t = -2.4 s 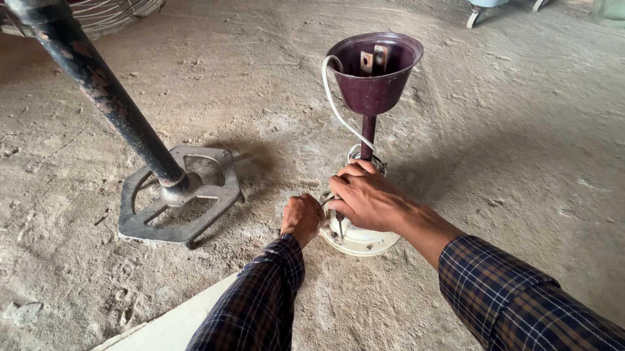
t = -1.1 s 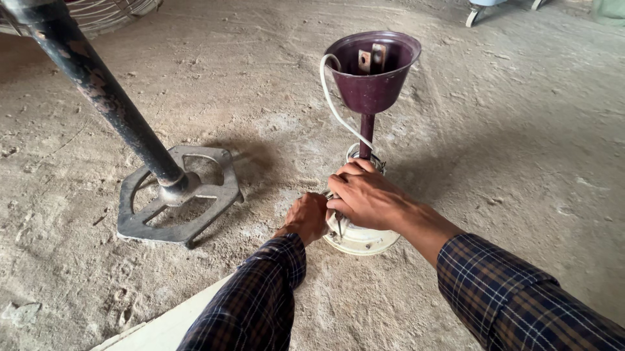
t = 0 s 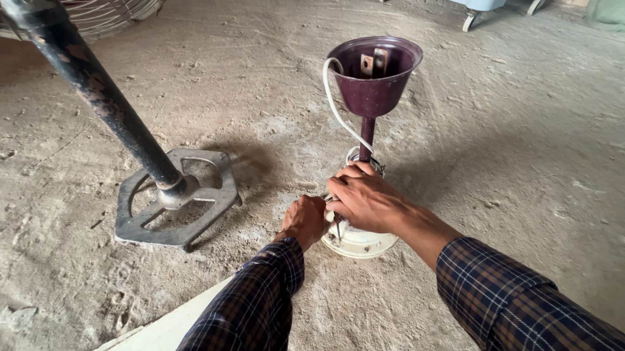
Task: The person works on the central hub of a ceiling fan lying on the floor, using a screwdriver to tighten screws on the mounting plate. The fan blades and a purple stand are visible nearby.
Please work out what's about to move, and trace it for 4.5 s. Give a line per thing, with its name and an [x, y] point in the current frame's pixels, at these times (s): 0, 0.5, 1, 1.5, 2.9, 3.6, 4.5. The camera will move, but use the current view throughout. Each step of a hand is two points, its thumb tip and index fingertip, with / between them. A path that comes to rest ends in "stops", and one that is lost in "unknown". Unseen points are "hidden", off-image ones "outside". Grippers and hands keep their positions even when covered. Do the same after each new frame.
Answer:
left hand: [333, 224]/[319, 219] [332, 212]/[328, 201] [334, 215]/[322, 205] [339, 216]/[322, 207] [334, 211]/[319, 161] [329, 202]/[313, 150] [327, 203]/[311, 151]
right hand: [332, 201]/[340, 203] [342, 189]/[332, 187] [353, 195]/[331, 187] [346, 195]/[329, 187] [329, 186]/[330, 190] [335, 190]/[334, 191] [331, 193]/[334, 192]

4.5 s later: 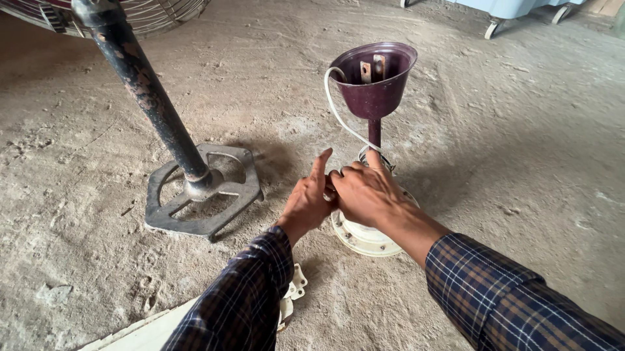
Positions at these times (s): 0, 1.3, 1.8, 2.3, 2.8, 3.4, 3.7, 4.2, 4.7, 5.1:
left hand: [340, 200]/[326, 150] [346, 198]/[333, 149] [349, 198]/[337, 153] [339, 194]/[334, 151] [328, 202]/[320, 197] [340, 215]/[321, 216] [329, 208]/[323, 211] [331, 219]/[331, 214] [329, 222]/[329, 216] [335, 216]/[331, 215]
right hand: [344, 190]/[346, 190] [352, 191]/[359, 200] [353, 187]/[359, 198] [356, 185]/[359, 201] [355, 168]/[382, 161] [364, 165]/[373, 160] [361, 167]/[369, 161] stops

